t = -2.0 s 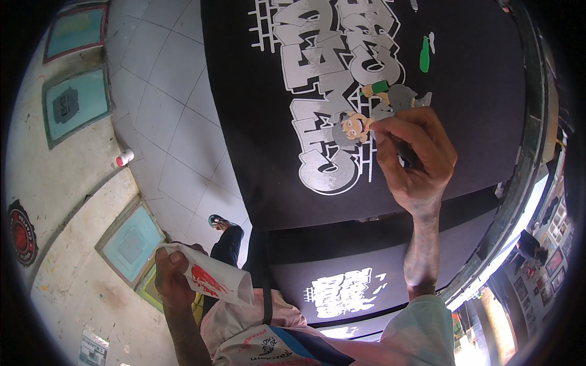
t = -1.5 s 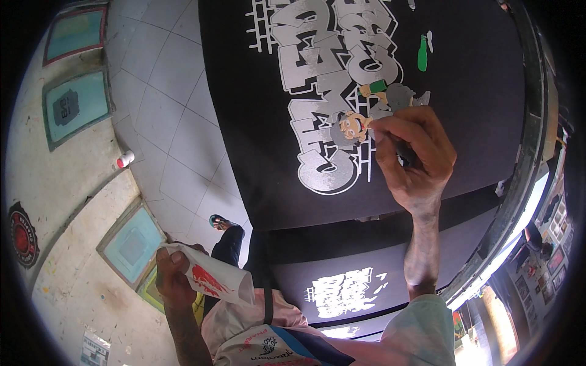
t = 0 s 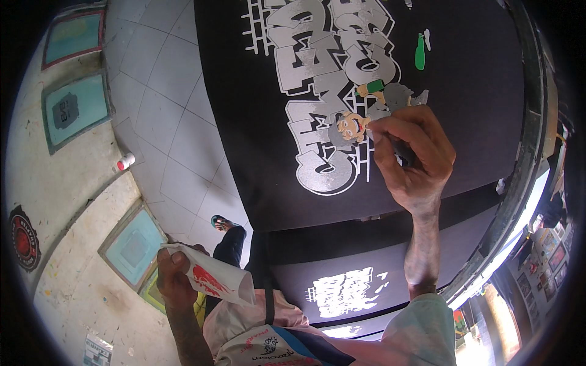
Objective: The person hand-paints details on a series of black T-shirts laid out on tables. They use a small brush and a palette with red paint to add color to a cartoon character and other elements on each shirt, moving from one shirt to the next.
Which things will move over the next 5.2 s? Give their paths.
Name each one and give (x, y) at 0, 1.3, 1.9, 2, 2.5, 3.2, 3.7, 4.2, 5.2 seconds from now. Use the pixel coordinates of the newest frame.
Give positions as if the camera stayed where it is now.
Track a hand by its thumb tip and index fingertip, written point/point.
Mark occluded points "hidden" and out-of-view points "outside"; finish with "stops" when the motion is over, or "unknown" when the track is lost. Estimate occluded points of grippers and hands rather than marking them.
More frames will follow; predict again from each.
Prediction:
white palette sheet with red paint: (212, 278) (211, 277) (210, 277) (210, 277) (209, 277) (210, 264) (188, 268) (181, 305) (184, 348)
small thin wooden paint stick: (370, 126) (369, 127) (369, 127) (368, 126) (369, 126) (393, 122) (338, 329) (243, 361) outside
left hand: (167, 253)/(183, 247) (167, 253)/(181, 246) (167, 253)/(181, 246) (166, 253)/(180, 246) (166, 253)/(179, 246) (167, 245)/(178, 237) (158, 263)/(174, 252) (163, 306)/(172, 296) (164, 350)/(174, 337)
right hand: (378, 136)/(379, 126) (378, 137)/(380, 127) (379, 137)/(378, 128) (379, 136)/(379, 128) (377, 135)/(379, 126) (401, 132)/(403, 124) (352, 333)/(349, 330) (243, 358)/(242, 363) outside

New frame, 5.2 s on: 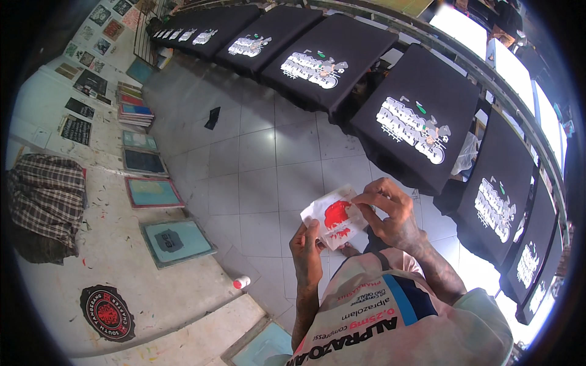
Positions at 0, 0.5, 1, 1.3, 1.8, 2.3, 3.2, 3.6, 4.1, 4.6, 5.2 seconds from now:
white palette sheet with red paint: (335, 217) (343, 223) (378, 196) (412, 174) (421, 162) (403, 163) (296, 169) (296, 174) (295, 180) stops
small thin wooden paint stick: (351, 204) (369, 211) (410, 189) (428, 174) (451, 153) (453, 138) (431, 149) stops
left hand: (312, 223)/(322, 214) (320, 229)/(327, 220) (360, 201)/(362, 196) (400, 175)/(398, 174) (409, 162)/(408, 160) (389, 160)/(390, 158) (292, 158)/(297, 159) (298, 161)/(304, 163) (291, 167)/(298, 168) stops
right hand: (364, 208)/(359, 201) (378, 215)/(375, 210) (417, 196)/(417, 187) (433, 176)/(434, 166) (457, 154)/(454, 149) (456, 143)/(454, 142) (432, 154)/(436, 147) stops

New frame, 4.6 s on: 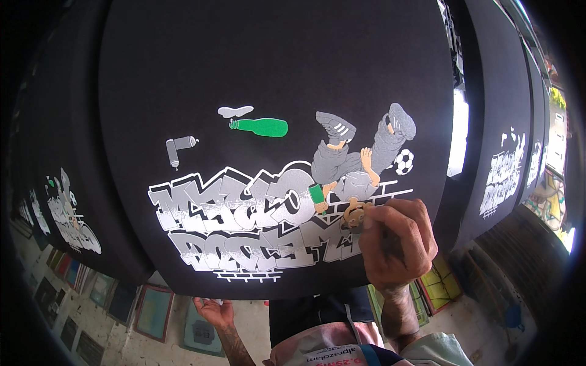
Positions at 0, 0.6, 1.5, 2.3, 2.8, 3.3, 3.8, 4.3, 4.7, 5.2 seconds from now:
white palette sheet with red paint: (213, 301) (214, 302) (204, 335) (199, 334) (203, 331) (230, 317) (237, 302) (235, 300) (240, 303) (241, 303)
small thin wooden paint stick: (365, 210) (370, 212) (190, 353) (187, 352) (201, 351) (239, 333) (300, 293) (379, 220) (372, 219) (373, 220)
left hand: (195, 294)/(200, 284) (197, 294)/(201, 285) (206, 355)/(205, 340) (202, 353)/(200, 339) (205, 348)/(200, 334) (228, 331)/(228, 322) (225, 310)/(225, 302) (218, 297)/(222, 288) (216, 292)/(225, 280) (217, 292)/(226, 279)
right hand: (370, 217)/(377, 209) (374, 217)/(381, 209) (195, 347)/(183, 351) (191, 348)/(180, 348) (201, 352)/(199, 347) (229, 333)/(218, 328) (421, 241)/(424, 239) (372, 219)/(383, 221) (371, 222)/(379, 223) (371, 222)/(378, 220)

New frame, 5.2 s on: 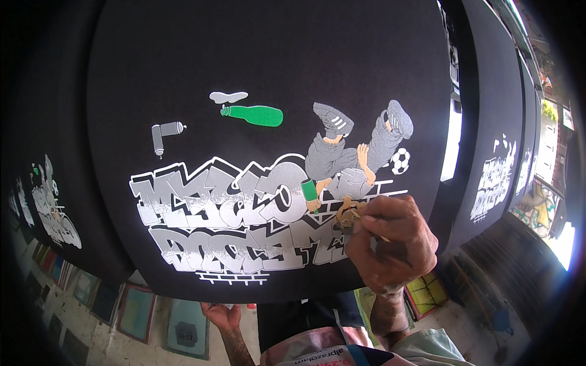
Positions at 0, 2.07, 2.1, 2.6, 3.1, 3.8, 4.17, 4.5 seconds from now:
white palette sheet with red paint: (224, 306) hidden hidden hidden hidden (226, 309) (226, 351) (218, 360)
small thin wooden paint stick: (365, 221) (368, 219) (368, 218) (366, 217) (364, 215) (303, 314) (207, 365) (210, 365)
left hand: (199, 294)/(209, 281) (207, 295)/(214, 282) (207, 294)/(214, 282) (206, 293)/(214, 281) (206, 294)/(214, 280) (208, 320)/(210, 311) (210, 355)/(215, 347) (207, 362)/(208, 351)
right hand: (362, 224)/(372, 221) (357, 221)/(374, 218) (358, 221)/(375, 217) (357, 219)/(373, 216) (364, 222)/(373, 217) (311, 320)/(299, 328) outside (223, 365)/outside

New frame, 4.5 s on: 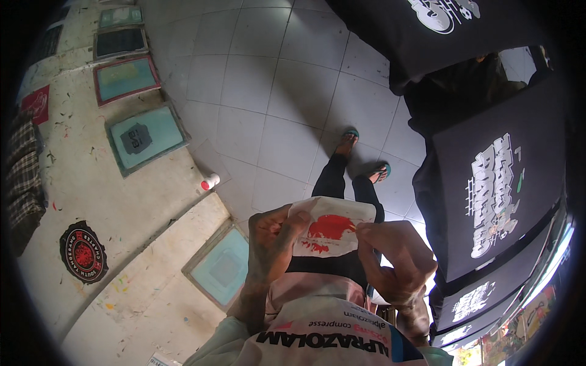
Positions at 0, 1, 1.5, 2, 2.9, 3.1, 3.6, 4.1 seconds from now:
white palette sheet with red paint: (330, 227) (336, 227) (345, 234) (348, 235) stops
small thin wooden paint stick: (356, 228) (495, 237) (492, 232) stops
left hand: (301, 215)/(315, 206) (315, 227)/(322, 219) (329, 234)/(334, 226) (334, 235)/(339, 227) stops
right hand: (366, 240)/(366, 230) (494, 241)/(501, 239) (492, 235)/(498, 233) stops

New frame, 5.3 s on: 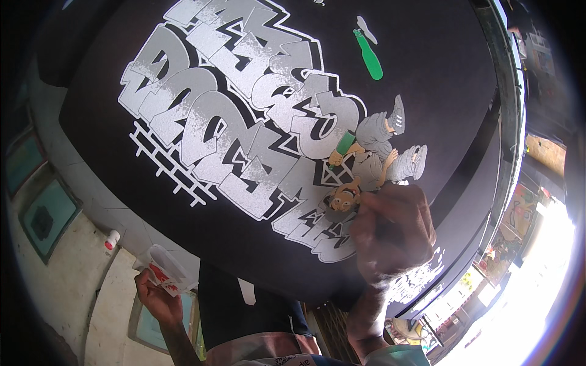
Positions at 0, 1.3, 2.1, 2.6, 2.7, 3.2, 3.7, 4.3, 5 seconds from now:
white palette sheet with red paint: (163, 270) (159, 315) (157, 290) (158, 276) (159, 276) (161, 276) (161, 277) (160, 281) (165, 305)
small thin wooden paint stick: (360, 197) (165, 318) (280, 259) (362, 199) (362, 200) (362, 198) (360, 200) (365, 207) (181, 305)
left hand: (142, 274)/(147, 264) (134, 312)/(145, 299) (125, 296)/(128, 286) (129, 282)/(137, 274) (130, 282)/(138, 274) (131, 281)/(140, 273) (130, 282)/(140, 275) (131, 286)/(138, 278) (138, 308)/(149, 299)
right hand: (366, 206)/(373, 192) (182, 323)/(162, 323) (385, 219)/(394, 217) (364, 204)/(374, 201) (365, 203)/(374, 200) (364, 205)/(375, 199) (363, 203)/(373, 198) (362, 204)/(371, 199) (203, 310)/(182, 309)

